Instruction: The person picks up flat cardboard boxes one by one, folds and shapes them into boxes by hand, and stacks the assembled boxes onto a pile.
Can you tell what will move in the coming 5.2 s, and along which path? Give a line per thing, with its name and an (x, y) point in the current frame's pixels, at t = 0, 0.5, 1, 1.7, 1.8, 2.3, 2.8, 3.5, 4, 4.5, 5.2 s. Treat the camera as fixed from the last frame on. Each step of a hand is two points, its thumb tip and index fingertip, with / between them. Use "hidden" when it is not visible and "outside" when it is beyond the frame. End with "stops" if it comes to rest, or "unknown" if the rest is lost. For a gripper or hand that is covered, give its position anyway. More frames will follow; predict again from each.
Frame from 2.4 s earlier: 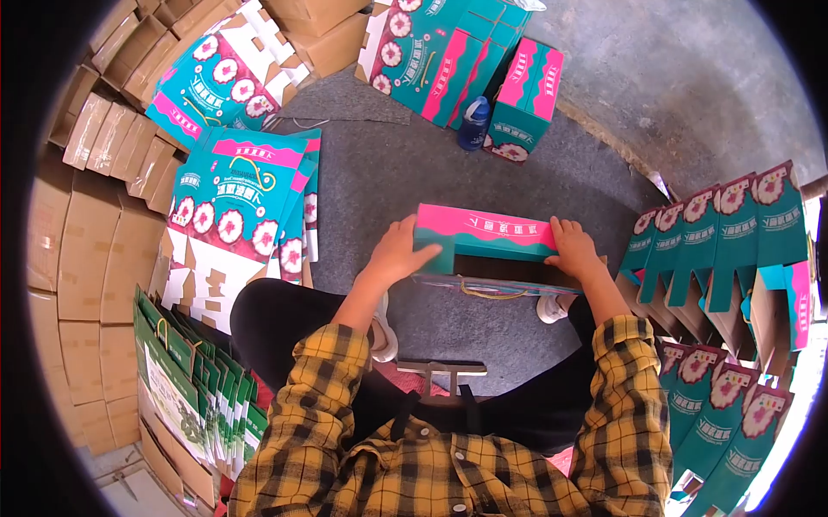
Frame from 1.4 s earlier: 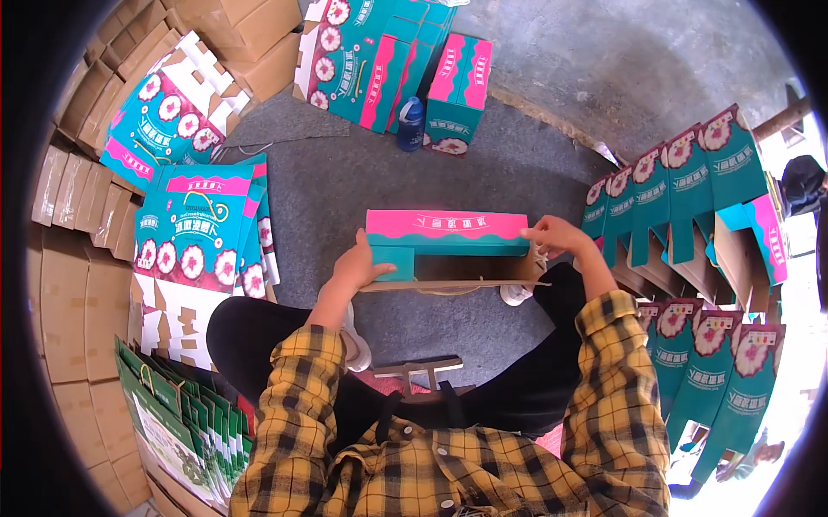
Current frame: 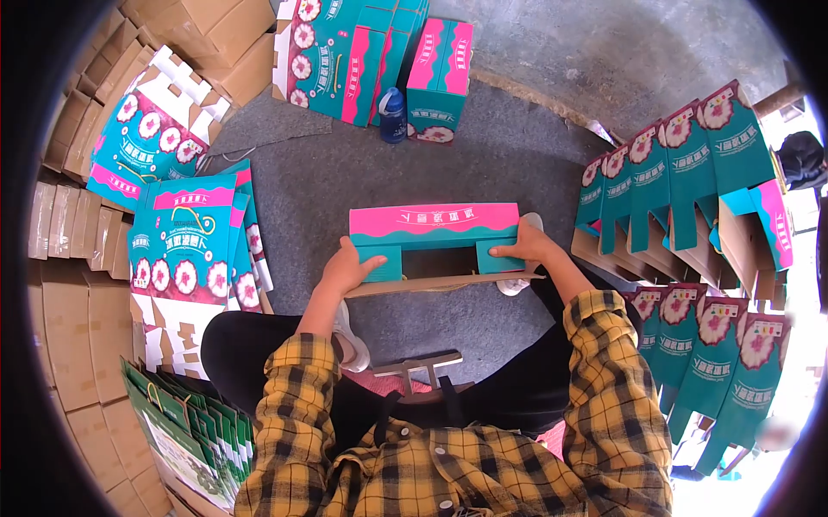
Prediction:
teal and pink cardboard gift box: (437, 248) (433, 244) (437, 233) (521, 205) (520, 208) (527, 187) (543, 184) (551, 189) (600, 203) (599, 196) (599, 196)
left hand: (383, 257)/(350, 241) (383, 252)/(353, 240) (378, 239)/(360, 241) (482, 206)/(466, 191) (486, 204)/(470, 193) (500, 191)/(487, 176) (517, 180)/(506, 163) (530, 185)/(521, 166) (585, 203)/(569, 191) (610, 187)/(617, 177) (410, 329)/(451, 300)
right hand: (494, 251)/(508, 221) (493, 249)/(515, 223) (507, 214)/(526, 205) (581, 236)/(591, 223) (578, 243)/(585, 234) (575, 226)/(572, 228) (590, 214)/(576, 224) (604, 220)/(592, 226) (612, 233)/(605, 242) (581, 237)/(572, 240) (592, 201)/(580, 193)

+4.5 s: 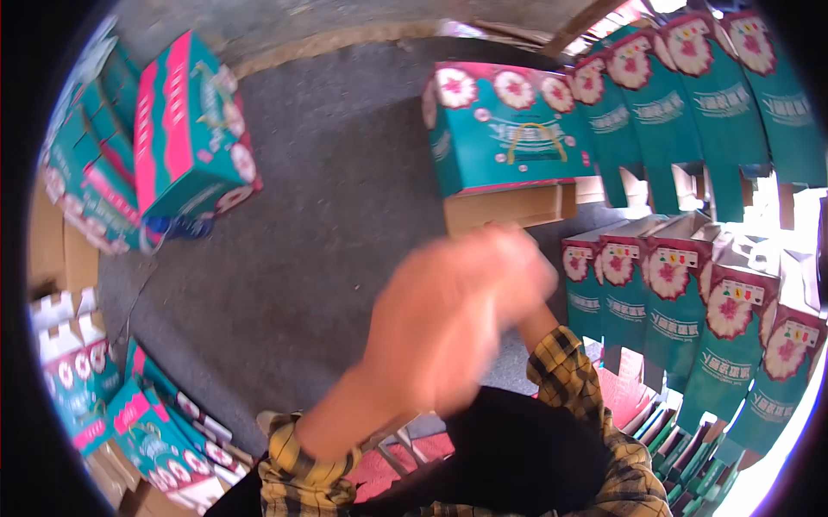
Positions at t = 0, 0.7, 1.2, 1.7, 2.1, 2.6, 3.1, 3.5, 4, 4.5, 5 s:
teal and pink cardboard gift box: (158, 450) (158, 450) (158, 450) (174, 451) (173, 460) (139, 476) (254, 503) (270, 490) (285, 467) (289, 467) (299, 487)
right hand: (492, 217)/(483, 220) (463, 281)/(436, 246) outside (274, 515)/(262, 489) (280, 514)/(267, 489) outside outside outside outside outside/(350, 503) outside

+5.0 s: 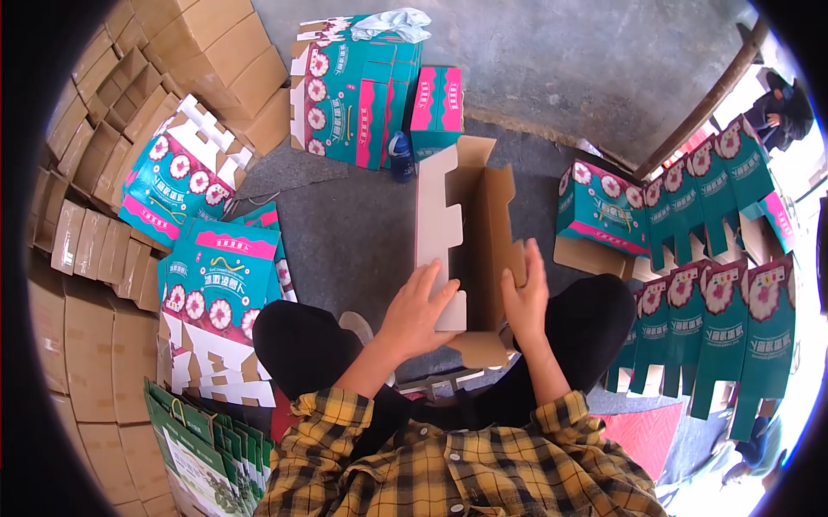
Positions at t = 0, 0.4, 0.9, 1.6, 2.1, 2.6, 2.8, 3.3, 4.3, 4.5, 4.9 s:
teal and pink cardboard gift box: (466, 246) (468, 245) (464, 240) (471, 244) (449, 235) (454, 239) (457, 234) (452, 238) (438, 245) (443, 264) (456, 254)
left hand: (455, 325)/(456, 280) (455, 329)/(453, 283) (459, 337)/(453, 290) (503, 330)/(493, 295) (419, 301)/(427, 276) (425, 275)/(402, 250) (437, 282)/(424, 252) (446, 292)/(436, 264) (341, 251)/(357, 256) (361, 265)/(375, 268) (366, 267)/(376, 263)
right hand: (514, 267)/(519, 249) (489, 205)/(491, 199) (483, 178)/(474, 153) (495, 184)/(479, 176) (524, 208)/(523, 206) (515, 204)/(518, 197) (499, 237)/(486, 200) (492, 251)/(475, 227) (515, 176)/(512, 187) (514, 185)/(509, 210) (525, 184)/(510, 202)

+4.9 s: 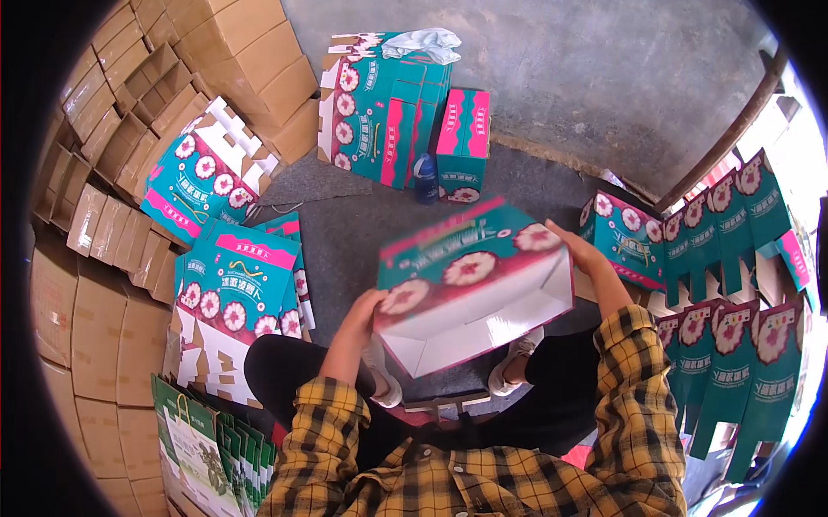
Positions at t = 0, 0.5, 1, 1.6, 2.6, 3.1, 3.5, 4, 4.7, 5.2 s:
teal and pink cardboard gift box: (474, 284) (462, 269) (467, 272) (463, 276) (457, 283) (458, 285) stops
left hand: (384, 290)/(394, 286) (368, 281)/(376, 267) (401, 273)/(398, 268) (419, 284)/(406, 279) (407, 268)/(403, 262) (414, 267)/(406, 259) (412, 296)/(401, 259) (411, 296)/(396, 258) (414, 294)/(400, 276) (423, 294)/(411, 277)
right hand: (546, 219)/(530, 235) (548, 229)/(532, 227) (539, 239)/(534, 252) (515, 253)/(522, 256) (510, 274)/(498, 233) (509, 272)/(499, 235) (510, 274)/(499, 235) (539, 232)/(546, 240) (524, 275)/(526, 253) (531, 279)/(541, 268)

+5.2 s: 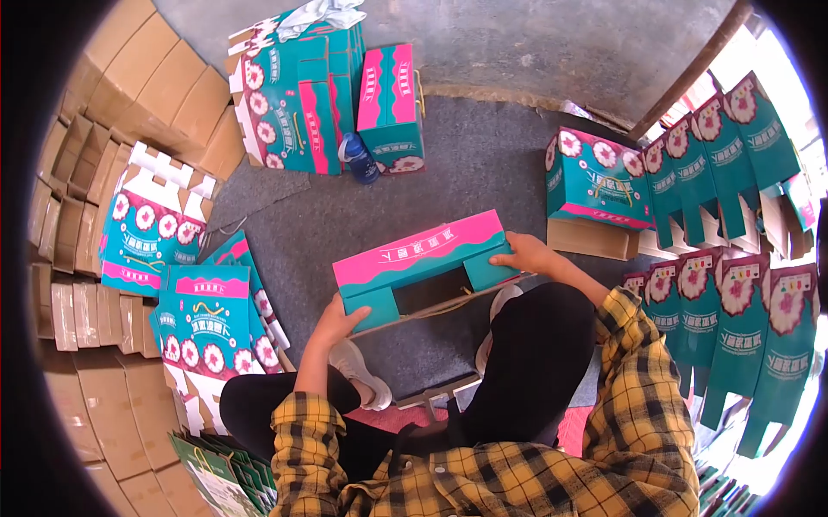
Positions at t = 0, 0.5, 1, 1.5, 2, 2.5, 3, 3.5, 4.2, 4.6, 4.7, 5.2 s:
teal and pink cardboard gift box: (424, 271) (544, 173) (602, 180) (613, 173) (609, 168) stops
teal and pink cardboard gift box: (204, 340) (204, 340) (204, 340) (204, 340) (204, 340) (204, 340) (204, 340) (214, 350) (170, 316) (312, 319) (332, 302) (349, 288)
left hand: (369, 306)/(355, 286) (492, 213)/(474, 182) (559, 201)/(552, 175) (579, 214)/(572, 185) (430, 307)/(436, 283) (237, 360)/(239, 355) (255, 395)/(251, 396) (249, 392)/(249, 401) (169, 339)/(174, 330) (348, 384)/(351, 372) (379, 386)/(380, 375) (394, 375)/(397, 366)
right hand: (492, 259)/(503, 240) (618, 220)/(635, 205) (646, 225)/(656, 221) (650, 221)/(650, 223) (593, 260)/(595, 252) (524, 257)/(512, 219) (461, 320)/(447, 299) (447, 316)/(435, 295) (428, 315)/(415, 295) (374, 334)/(371, 291) (375, 359)/(375, 305) (406, 353)/(392, 299)

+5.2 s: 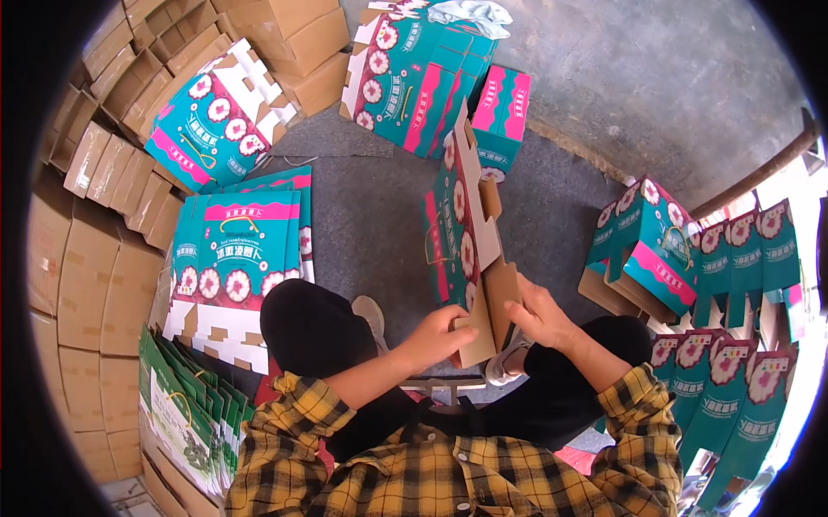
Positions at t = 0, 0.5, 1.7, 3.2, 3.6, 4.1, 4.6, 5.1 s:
teal and pink cardboard gift box: (468, 239) (473, 246) (494, 234) (496, 233) (489, 261) (473, 244) stops
left hand: (478, 327)/(474, 324) (483, 256)/(452, 206) (480, 312)/(493, 267) (515, 305)/(510, 273) (435, 318)/(459, 298) (439, 256)/(427, 226) (446, 285)/(444, 250) (439, 269)/(431, 232)
right hand: (503, 307)/(501, 262) (505, 291)/(499, 263) (540, 241)/(535, 228) (541, 266)/(544, 240) (592, 221)/(573, 224) (548, 253)/(557, 224) (521, 277)/(515, 246) (533, 258)/(537, 234)

